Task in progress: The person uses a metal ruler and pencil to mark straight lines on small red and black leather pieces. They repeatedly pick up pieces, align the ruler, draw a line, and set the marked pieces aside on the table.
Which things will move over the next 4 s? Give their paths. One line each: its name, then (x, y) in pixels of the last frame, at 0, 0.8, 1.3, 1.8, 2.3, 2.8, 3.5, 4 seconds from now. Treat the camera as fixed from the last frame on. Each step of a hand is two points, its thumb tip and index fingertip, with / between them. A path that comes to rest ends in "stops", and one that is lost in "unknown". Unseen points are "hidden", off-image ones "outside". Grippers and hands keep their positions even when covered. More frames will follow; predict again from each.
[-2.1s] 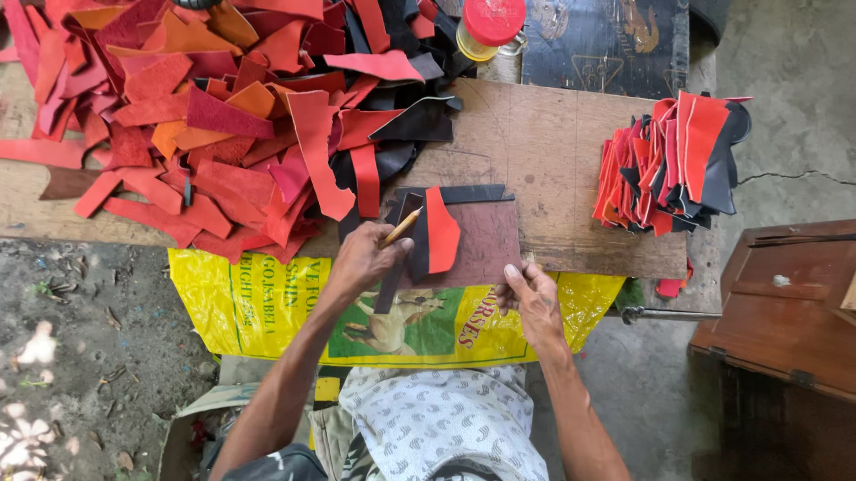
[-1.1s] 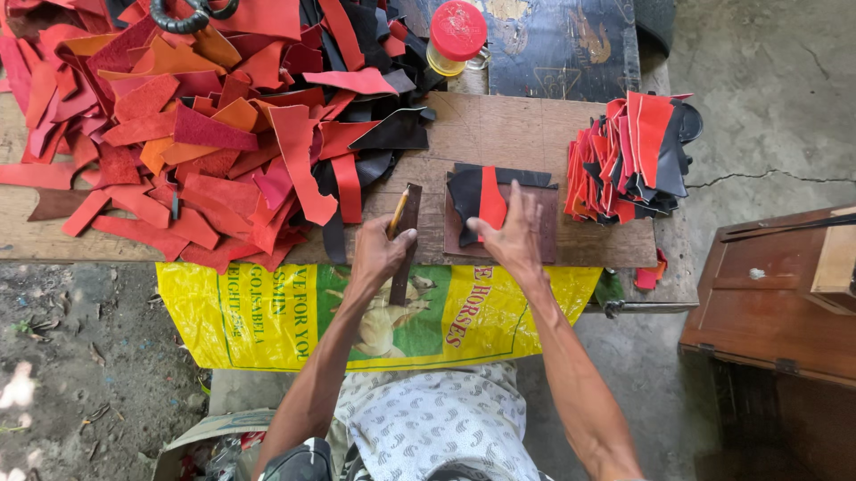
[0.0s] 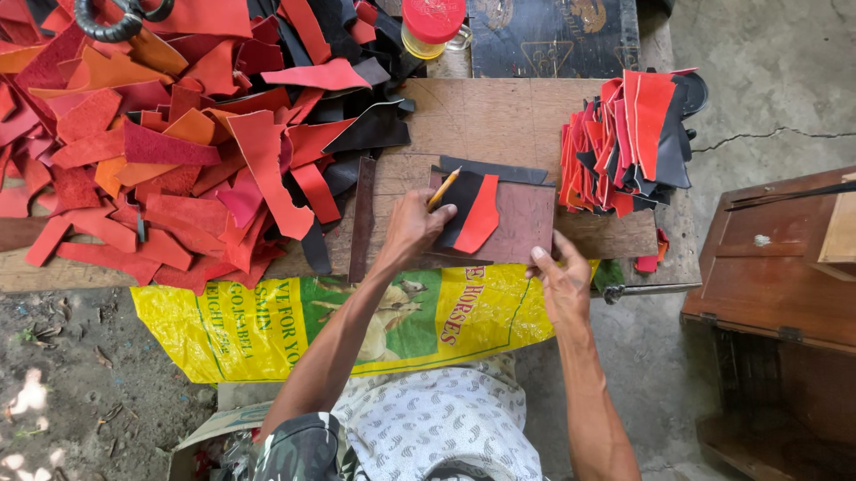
yellow pencil: (443, 190) (309, 224) (340, 249) (345, 254) (352, 235) (318, 254) (313, 264) (303, 264)
dark metal ruler: (362, 220) (362, 220) (362, 220) (362, 220) (362, 220) (343, 208) (339, 219) (329, 216)
maroon board with black edge strip: (494, 214) (462, 198) (447, 202) (479, 133) stops
curved red and black leather piece: (467, 211) (358, 224) (383, 245) (395, 236) (435, 225) (429, 222) (440, 230) (432, 221)
left hand: (451, 209)/(438, 214) (336, 231)/(337, 238) (369, 262)/(359, 270) (384, 260)/(374, 267) (370, 255)/(341, 243) (341, 252)/(341, 259) (341, 265)/(343, 262) (332, 263)/(336, 258)
right hand: (536, 254)/(541, 230) (475, 299)/(465, 292) (489, 215)/(510, 193) (500, 256)/(501, 231) (467, 212)/(473, 180) (447, 254)/(470, 201) (470, 235)/(479, 214) (483, 234)/(482, 221)

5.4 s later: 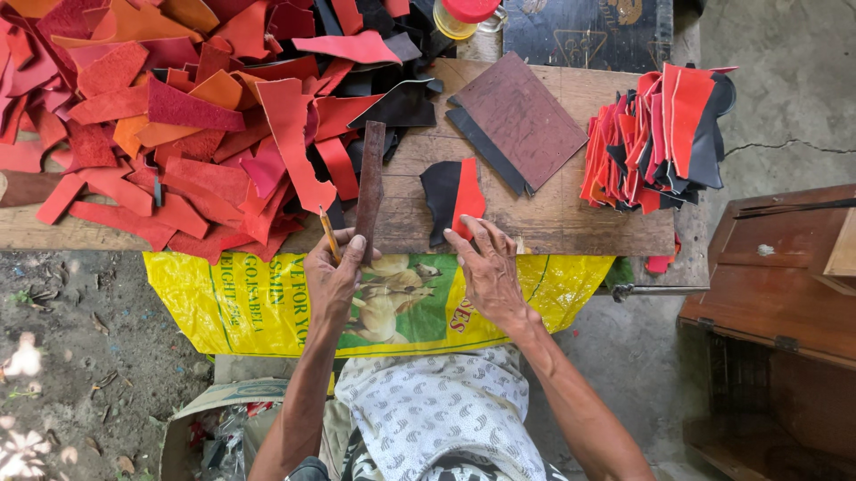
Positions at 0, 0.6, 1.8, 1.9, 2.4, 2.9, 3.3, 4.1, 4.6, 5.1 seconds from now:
yellow pencil: (330, 237) (328, 237) (399, 258) (381, 253) (351, 247) (405, 252) (399, 252) (400, 255) (404, 254) (345, 249)
dark metal ruler: (370, 192) (366, 190) (428, 222) (416, 215) (387, 202) (442, 217) (443, 212) (441, 206) (439, 207) (375, 178)
curved red and black leather piece: (453, 199) (443, 198) (461, 207) (456, 207) (463, 211) (460, 206) (463, 204) (463, 201) (460, 201) (482, 204)
left hand: (359, 238)/(362, 232) (360, 238)/(361, 235) (428, 264)/(429, 259) (411, 258)/(410, 253) (381, 247)/(382, 242) (432, 257)/(431, 252) (429, 255)/(431, 259) (429, 254)/(428, 258) (433, 257)/(435, 258) (380, 244)/(380, 244)
right hand: (464, 259)/(450, 234) (443, 225)/(490, 171) (452, 241)/(454, 201) (455, 246)/(454, 201) (593, 178)/(598, 165) (450, 208)/(450, 189) (447, 206)/(450, 180) (446, 203)/(446, 174) (445, 201)/(444, 172) (485, 183)/(498, 168)

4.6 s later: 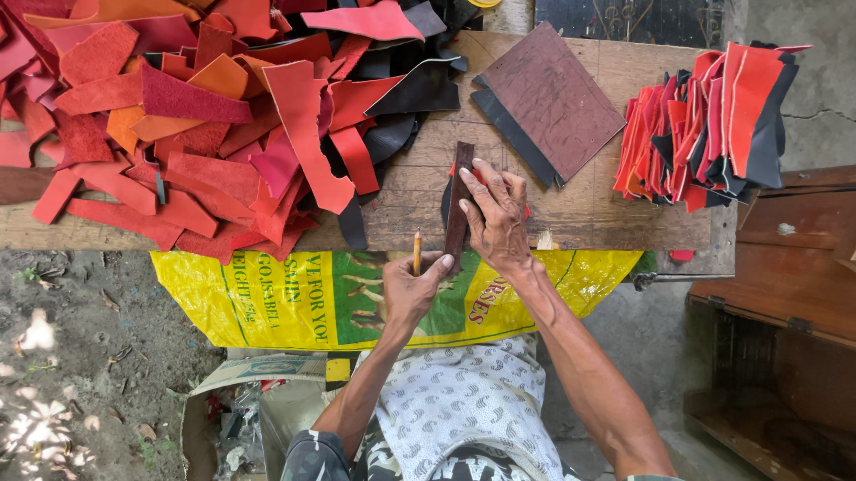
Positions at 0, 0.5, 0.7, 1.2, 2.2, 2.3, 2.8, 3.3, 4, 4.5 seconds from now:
yellow pencil: (417, 254) (357, 253) (349, 252) (345, 258) (348, 256) (347, 256) (348, 255) (350, 253) (411, 251) (414, 252)
dark metal ruler: (457, 208) (391, 180) (385, 185) (382, 191) (388, 193) (388, 192) (388, 192) (391, 191) (455, 209) (463, 211)
curved red and black leather piece: (480, 200) (502, 201) (506, 193) (490, 213) (479, 217) (479, 216) (472, 219) (473, 219) (473, 217) (465, 217)
left hand: (449, 258)/(450, 257) (394, 249)/(393, 247) (387, 251)/(386, 248) (383, 256)/(381, 252) (386, 256)/(386, 252) (385, 255)/(385, 251) (386, 256)/(385, 250) (388, 254)/(386, 249) (440, 257)/(441, 256) (442, 258)/(444, 259)
right hand: (464, 201)/(464, 169) (507, 179)/(521, 163) (525, 216)/(540, 187) (526, 241)/(530, 212) (523, 228)/(526, 201) (522, 229)/(524, 203) (522, 231)/(518, 214) (521, 230)/(522, 211) (482, 219)/(492, 187) (487, 219)/(494, 184)

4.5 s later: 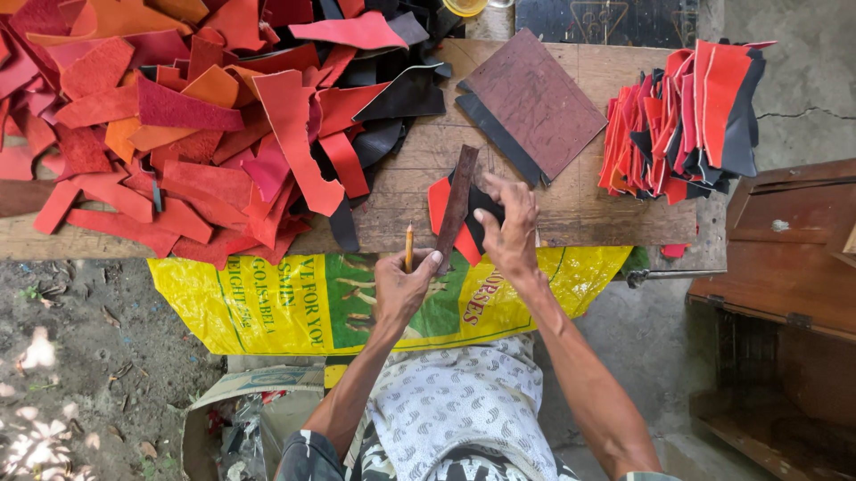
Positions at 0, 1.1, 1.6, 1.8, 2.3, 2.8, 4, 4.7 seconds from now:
yellow pencil: (409, 250) (405, 249) (404, 252) (407, 253) (406, 252) (371, 215) (421, 262) (404, 255)
left hand: (437, 255)/(439, 256) (434, 254)/(436, 255) (435, 255)/(437, 255) (438, 260)/(436, 254) (437, 260)/(438, 258) (380, 246)/(366, 207) (437, 265)/(436, 278) (420, 260)/(424, 273)
right hand: (479, 215)/(485, 180) (449, 211)/(447, 179) (449, 212)/(445, 176) (448, 216)/(446, 176) (444, 233)/(447, 176) (444, 234)/(450, 178) (447, 229)/(447, 183) (479, 202)/(450, 179)

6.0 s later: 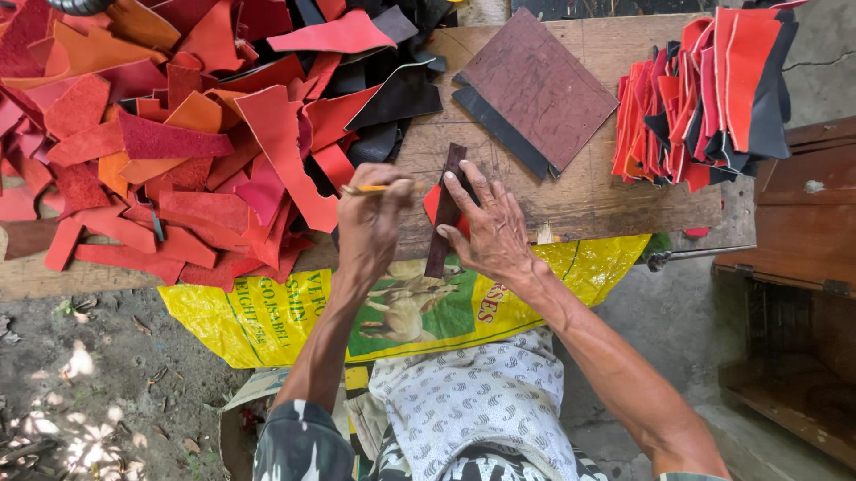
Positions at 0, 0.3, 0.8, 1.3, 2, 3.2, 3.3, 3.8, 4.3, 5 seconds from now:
yellow pencil: (368, 190) (403, 177) (428, 198) (421, 240) (429, 226) (411, 209) (424, 213) (385, 211) (373, 200) (372, 203)
dark metal ruler: (447, 210) (450, 202) (450, 205) (450, 214) (450, 222) (440, 189) (448, 196) (454, 198) (410, 200) (410, 200)
curved red and black leather piece: (457, 211) (457, 211) (457, 211) (457, 211) (457, 211) (457, 211) (457, 211) (457, 211) (541, 191) (539, 190)
tapered red and black leather piece: (762, 81) (762, 81) (762, 81) (762, 81) (762, 81) (762, 81) (762, 81) (751, 110) (471, 174) (460, 173)
left hand: (400, 181)/(406, 181) (434, 173)/(431, 166) (440, 190)/(441, 177) (437, 229)/(436, 220) (436, 248)/(420, 254) (426, 217)/(426, 219) (436, 220)/(433, 219) (396, 227)/(375, 201) (387, 215)/(363, 208) (377, 218)/(362, 204)
right hand: (446, 231)/(450, 174) (449, 226)/(452, 172) (450, 224)/(449, 173) (452, 224)/(449, 174) (448, 224)/(454, 173) (673, 215)/(688, 197) (776, 188)/(791, 175) (747, 154)/(801, 115) (536, 216)/(542, 190) (537, 215)/(588, 159)

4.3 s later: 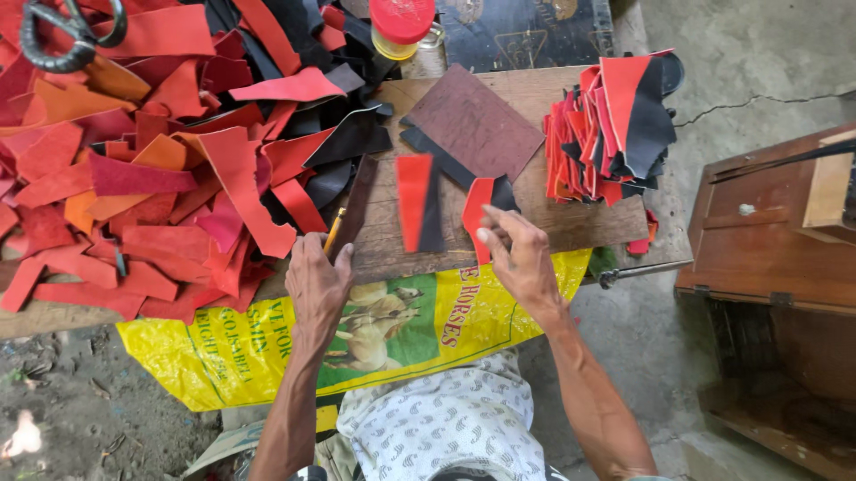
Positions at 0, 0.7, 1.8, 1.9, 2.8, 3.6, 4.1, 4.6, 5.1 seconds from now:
yellow pencil: (333, 232) (333, 235) (437, 98) (442, 96) (373, 238) (395, 211) (395, 216) (384, 219) (346, 227)
maroon board with black edge strip: (471, 131) (471, 131) (487, 143) (488, 140) (422, 222) stops
curved red and black leather piece: (490, 214) (490, 214) (522, 235) (522, 237) (468, 102) stops
tapered red and black leather piece: (421, 202) (412, 202) (456, 131) (459, 129) (393, 235) (418, 216) (418, 222) stops
left hand: (347, 245)/(325, 240) (338, 248)/(323, 236) (432, 133)/(422, 118) (435, 130)/(419, 101) (384, 256)/(354, 224) (412, 240)/(400, 232) (408, 246)/(395, 227) (402, 244)/(392, 219) (366, 249)/(338, 226)
right hand: (483, 234)/(486, 210) (490, 237)/(527, 182) (531, 245)/(541, 223) (532, 246)/(542, 226) (501, 174)/(523, 139) (472, 234)/(479, 201) (461, 235)/(462, 203) (433, 256)/(433, 203) (450, 233)/(468, 206)

